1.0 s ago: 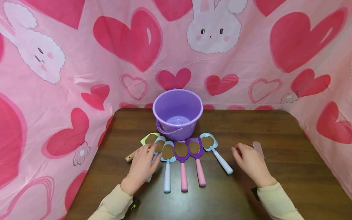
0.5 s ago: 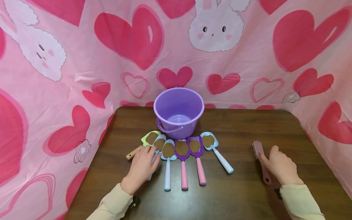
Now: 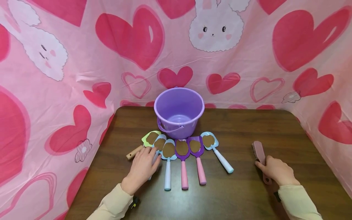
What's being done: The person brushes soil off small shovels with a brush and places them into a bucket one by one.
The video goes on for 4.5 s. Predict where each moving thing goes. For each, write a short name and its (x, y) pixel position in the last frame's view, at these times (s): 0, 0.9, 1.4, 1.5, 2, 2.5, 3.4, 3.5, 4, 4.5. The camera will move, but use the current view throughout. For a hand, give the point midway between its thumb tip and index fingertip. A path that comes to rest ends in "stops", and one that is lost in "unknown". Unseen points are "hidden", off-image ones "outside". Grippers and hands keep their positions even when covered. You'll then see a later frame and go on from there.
pink scrub brush: (262, 159) (261, 151) (257, 146) (257, 146) (252, 149) (249, 149) (249, 149) (249, 149) (250, 152) (251, 154)
light blue toy shovel: (215, 150) (215, 150) (215, 150) (215, 150) (215, 150) (215, 150) (215, 149) (216, 148) (211, 148) (202, 144)
left hand: (158, 155) (157, 155) (160, 158) (161, 157) (185, 158) (221, 153) (228, 157) (226, 157) (214, 155) (200, 154)
right hand: (262, 167) (263, 156) (257, 155) (256, 156) (251, 157) (249, 157) (249, 159) stops

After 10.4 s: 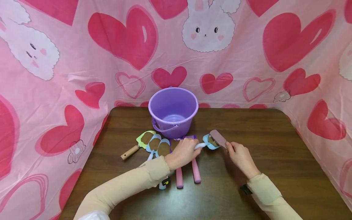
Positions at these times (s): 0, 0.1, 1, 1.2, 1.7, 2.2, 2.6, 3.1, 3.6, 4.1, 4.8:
pink scrub brush: (224, 144) (225, 144) (221, 145) (222, 145) (217, 146) (223, 144) (218, 146) (223, 144) (218, 146) (223, 144) (222, 145)

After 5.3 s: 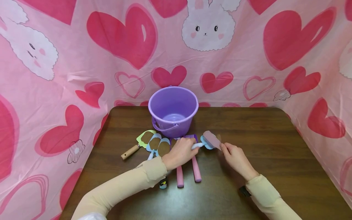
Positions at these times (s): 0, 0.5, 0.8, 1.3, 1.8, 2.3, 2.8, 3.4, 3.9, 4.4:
pink scrub brush: (218, 145) (223, 144) (218, 145) (225, 143) (218, 145) (223, 145) (218, 147) (226, 143) (227, 139) (224, 141)
right hand: (224, 150) (227, 150) (223, 151) (228, 148) (223, 151) (227, 151) (223, 152) (230, 148) (231, 145) (228, 147)

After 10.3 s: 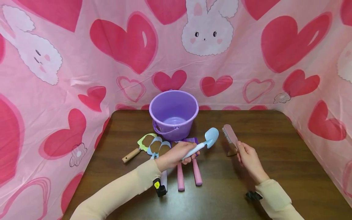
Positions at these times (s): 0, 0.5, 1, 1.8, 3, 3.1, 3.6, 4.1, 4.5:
pink scrub brush: (236, 141) (237, 143) (236, 143) (236, 144) (232, 145) (231, 144) (229, 146) stops
light blue toy shovel: (203, 144) (192, 124) (171, 107) (168, 117) (172, 121) stops
left hand: (198, 151) (185, 130) (162, 108) (165, 113) (162, 107) (163, 110) (169, 129) (179, 148) (187, 159)
right hand: (238, 148) (239, 149) (240, 150) (239, 152) (236, 152) (235, 152) (233, 153) unknown

